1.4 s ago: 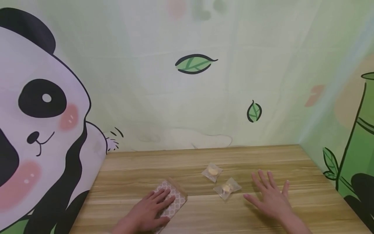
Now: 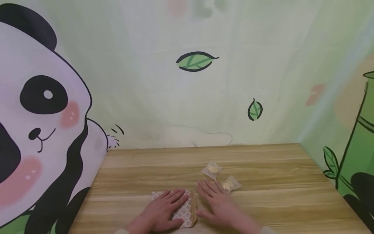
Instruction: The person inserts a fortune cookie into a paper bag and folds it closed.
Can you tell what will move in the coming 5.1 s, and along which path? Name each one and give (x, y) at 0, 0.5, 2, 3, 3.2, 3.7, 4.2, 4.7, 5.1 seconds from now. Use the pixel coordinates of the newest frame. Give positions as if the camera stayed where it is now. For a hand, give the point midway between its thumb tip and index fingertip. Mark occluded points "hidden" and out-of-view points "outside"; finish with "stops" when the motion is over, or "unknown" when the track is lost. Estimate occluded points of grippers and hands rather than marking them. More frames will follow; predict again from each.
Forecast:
right hand: (194, 192) (189, 198) (191, 198) (190, 198) (190, 198) (188, 198) (190, 197) (194, 194) (207, 166)

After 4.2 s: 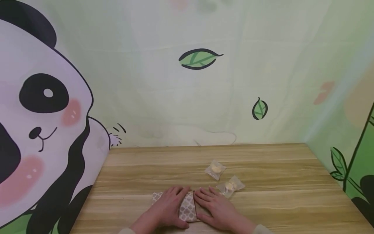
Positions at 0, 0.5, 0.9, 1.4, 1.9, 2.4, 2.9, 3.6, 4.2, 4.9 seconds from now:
wrapped fortune cookie: (216, 170) (216, 170) (216, 170) (213, 171) (214, 171) (211, 175) (207, 197) (202, 200) (199, 201) hidden
right hand: (192, 198) (196, 194) (210, 165) (208, 162) (210, 166) (207, 169) (204, 189) (201, 188) (199, 191) (196, 193)

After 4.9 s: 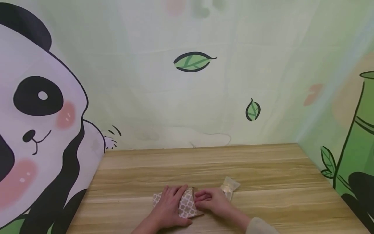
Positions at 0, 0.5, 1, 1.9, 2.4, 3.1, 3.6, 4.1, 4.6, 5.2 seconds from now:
wrapped fortune cookie: (228, 188) (228, 188) (225, 189) (225, 189) (222, 189) (214, 190) (201, 200) (200, 201) stops
right hand: (192, 194) (195, 192) (224, 181) (226, 181) (222, 181) (218, 182) (206, 191) (201, 188) (199, 188) (198, 194)

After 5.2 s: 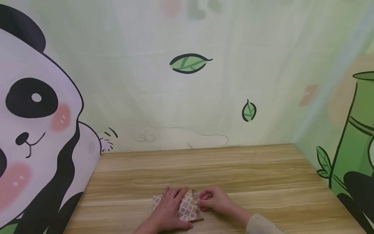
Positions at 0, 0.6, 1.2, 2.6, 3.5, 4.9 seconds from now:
patterned paper bag: (177, 207) (176, 206) (177, 206) (181, 197) (180, 199) (189, 205)
left hand: (188, 198) (187, 198) (188, 197) (188, 188) (190, 189) (182, 176)
right hand: (196, 195) (195, 191) (191, 194) (200, 189) (198, 193) (205, 180)

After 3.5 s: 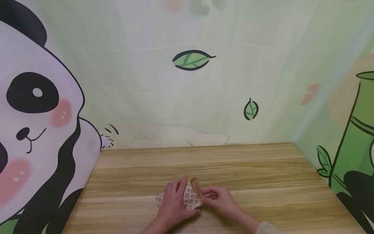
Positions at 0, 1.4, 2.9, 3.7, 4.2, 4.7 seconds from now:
patterned paper bag: (181, 196) (190, 203) (199, 204) (198, 203) (197, 204) (199, 205)
left hand: (191, 187) (183, 174) (187, 180) stops
right hand: (198, 191) (205, 178) stops

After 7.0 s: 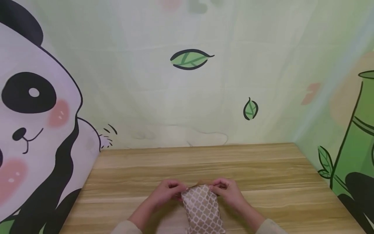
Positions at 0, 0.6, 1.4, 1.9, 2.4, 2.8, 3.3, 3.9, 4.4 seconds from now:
left hand: (185, 182) (184, 184) (185, 186) (185, 185) (187, 186) (187, 185) (188, 186) (187, 186) (196, 186)
right hand: (206, 181) (206, 181) (203, 173) (194, 181) (192, 185) (197, 181) (199, 187) (205, 188) (204, 189)

